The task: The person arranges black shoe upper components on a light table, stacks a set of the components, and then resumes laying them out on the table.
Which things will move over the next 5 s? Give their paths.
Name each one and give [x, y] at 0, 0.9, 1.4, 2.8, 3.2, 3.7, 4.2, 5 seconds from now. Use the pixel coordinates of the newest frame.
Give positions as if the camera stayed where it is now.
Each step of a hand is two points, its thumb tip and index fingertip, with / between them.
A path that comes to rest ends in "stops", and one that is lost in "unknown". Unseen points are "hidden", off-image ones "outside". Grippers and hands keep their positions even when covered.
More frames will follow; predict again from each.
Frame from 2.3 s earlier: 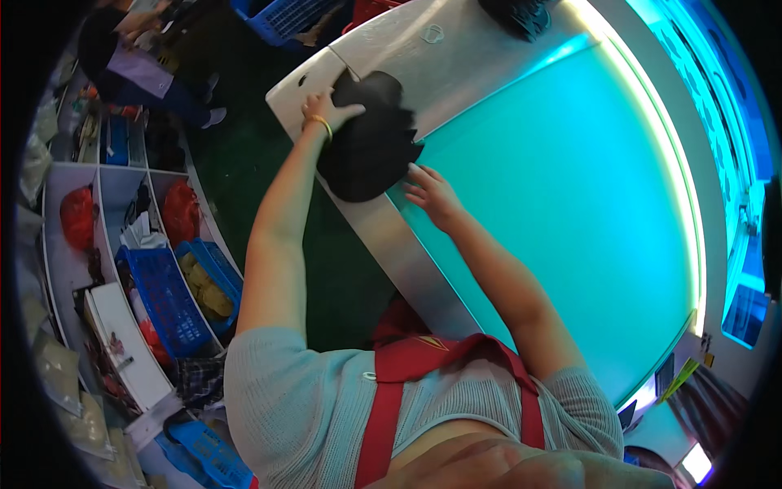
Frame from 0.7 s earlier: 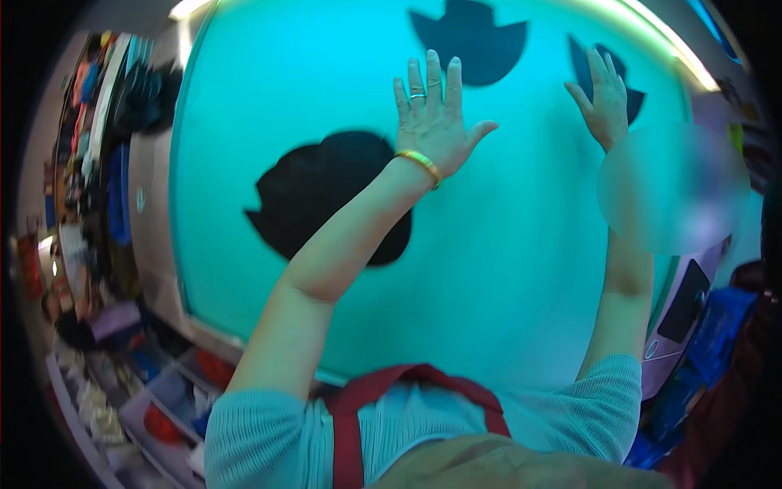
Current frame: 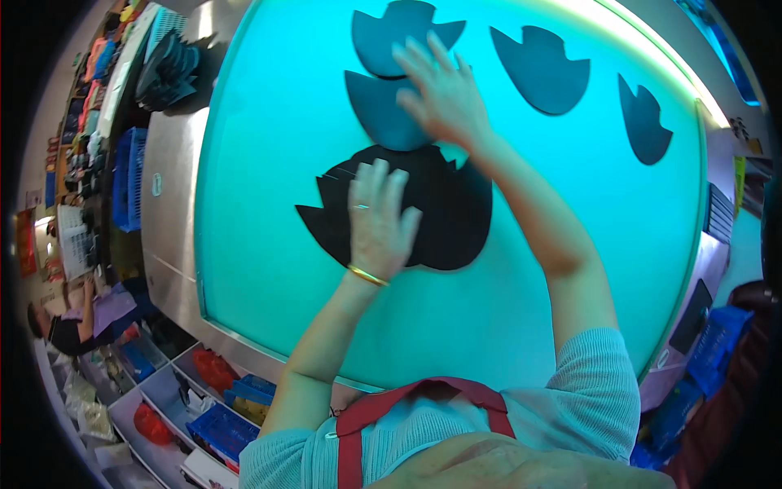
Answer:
black shoe upper piece: [391, 110] [642, 222] [654, 233] [654, 233] [654, 233] [654, 233] [655, 231] [652, 261]
black shoe upper piece: hidden [587, 227] [601, 212] [584, 203] [593, 215] [593, 196] stops
black shoe upper piece: hidden [503, 212] [503, 212] [505, 200] [489, 241] [469, 253] [469, 263] [523, 284]
black shoe upper piece: hidden hidden hidden [337, 186] [337, 202] stops
black shoe upper piece: [393, 208] [371, 212] [372, 207] [359, 315] [364, 305] [358, 302] [356, 305] [385, 302]
left hand: [418, 212]/[401, 172] [564, 272]/[581, 248] [422, 257]/[408, 212] [365, 249]/[381, 223] [392, 353]/[408, 326] [393, 336]/[408, 310] [393, 328]/[404, 303] [426, 310]/[432, 283]
right hand: [402, 97]/[399, 51] [656, 220]/[671, 203] [538, 221]/[571, 186] [458, 215]/[481, 180] [530, 224]/[565, 193] [453, 277]/[478, 242] [616, 244]/[643, 234] [517, 324]/[524, 295]

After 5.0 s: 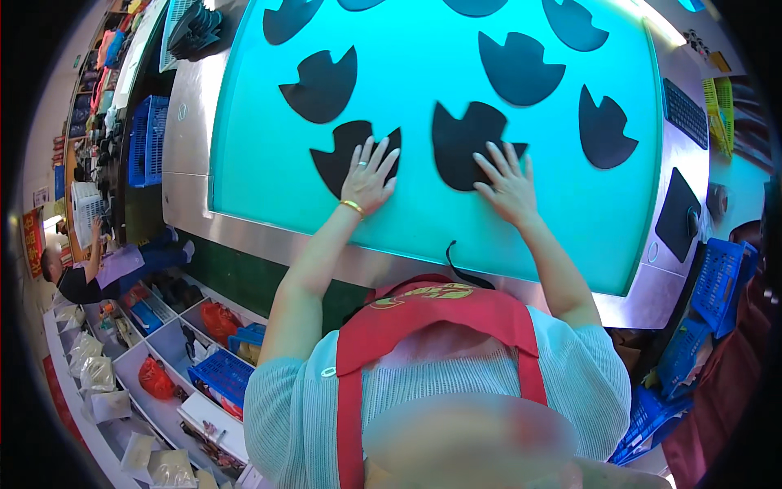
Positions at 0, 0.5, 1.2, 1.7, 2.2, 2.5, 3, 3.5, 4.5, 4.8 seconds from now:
black shoe upper piece: [474, 147] [482, 161] [480, 152] stops
black shoe upper piece: [321, 86] [321, 86] [308, 86] [350, 101] stops
black shoe upper piece: [354, 159] [394, 73] [405, 74] stops
left hand: [394, 179]/[395, 150] [437, 89]/[437, 63] [333, 97]/[315, 84] [390, 189]/[359, 180] [438, 230]/[414, 225] stops
right hand: [476, 184]/[475, 154] [490, 202]/[494, 170] [513, 204]/[521, 168] [679, 214]/[686, 208] [680, 207]/[695, 205] stops

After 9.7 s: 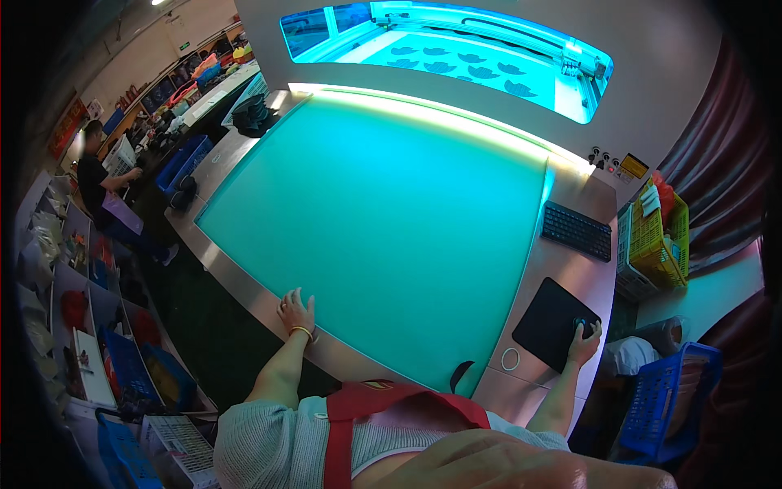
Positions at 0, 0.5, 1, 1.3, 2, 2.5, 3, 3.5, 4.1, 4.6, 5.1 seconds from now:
stack of black shoe uppers: [253, 117] [253, 117] [253, 117] [253, 117] [253, 117] [253, 117] [253, 117] [253, 117] [253, 117] [269, 120] [251, 123]

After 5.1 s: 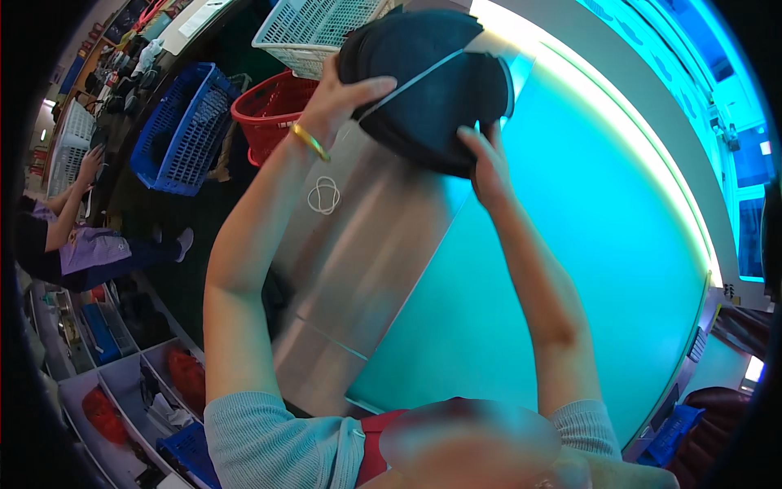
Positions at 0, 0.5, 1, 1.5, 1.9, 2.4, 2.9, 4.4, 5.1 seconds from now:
stack of black shoe uppers: [425, 92] [384, 376] [329, 434] [362, 434] outside [345, 486] outside [323, 446] [320, 448]
white rubber band: [413, 81] [368, 246] [336, 393] [334, 421] [305, 469] [325, 424] [349, 427] hidden [409, 281]
left hand: [378, 83]/[355, 52] [340, 437]/[350, 426] [306, 417]/[302, 394] [353, 416]/[333, 372] [313, 459]/[315, 417] [333, 458]/[306, 389] [360, 464]/[348, 413] [300, 427]/[285, 397] [309, 434]/[295, 409]
right hand: [456, 130]/[470, 100] [485, 303]/[427, 279] [373, 413]/[365, 398] [355, 444]/[356, 429] [314, 480]/[319, 476] [338, 440]/[340, 439] [358, 437]/[364, 427] [383, 281]/[380, 262] [411, 287]/[421, 260]

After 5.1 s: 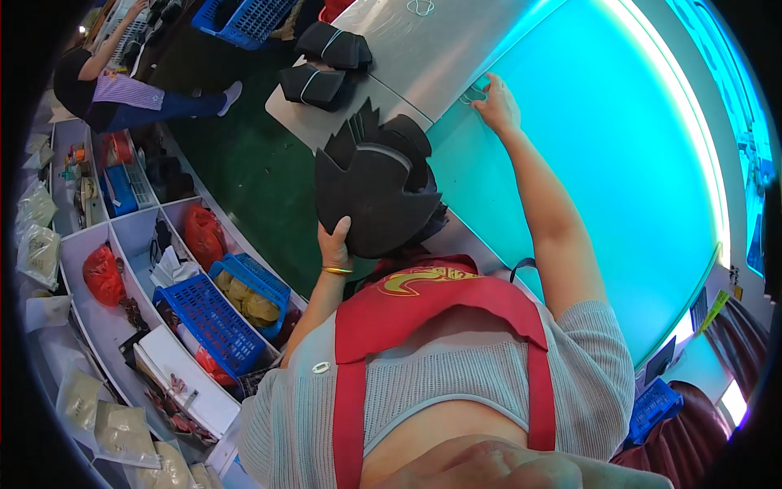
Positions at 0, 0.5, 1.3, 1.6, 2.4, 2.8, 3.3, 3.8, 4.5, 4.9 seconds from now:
stack of black shoe uppers: [376, 183] [380, 165] [347, 160] [375, 169] [374, 174] [369, 126] [384, 161] [370, 155] stops
white rubber band: [474, 94] [449, 34] hidden hidden hidden hidden hidden hidden hidden hidden
black shoe upper piece: hidden hidden hidden hidden hidden [412, 177] [507, 192] stops
left hand: [347, 218]/[336, 197] [363, 203]/[343, 189] [321, 192]/[304, 164] [316, 208]/[312, 189] [300, 156]/[289, 140] [345, 145]/[354, 115] [330, 141]/[335, 126] [307, 141]/[319, 133] [300, 147]/[315, 143] [303, 149]/[317, 144]
right hand: [475, 98]/[487, 80] [464, 37]/[479, 19] [478, 194]/[475, 191] [451, 207]/[448, 193] [397, 251]/[405, 239] [442, 227]/[453, 194] [398, 235]/[425, 207] [383, 233]/[418, 198] [398, 228]/[400, 196] [384, 231]/[401, 198]

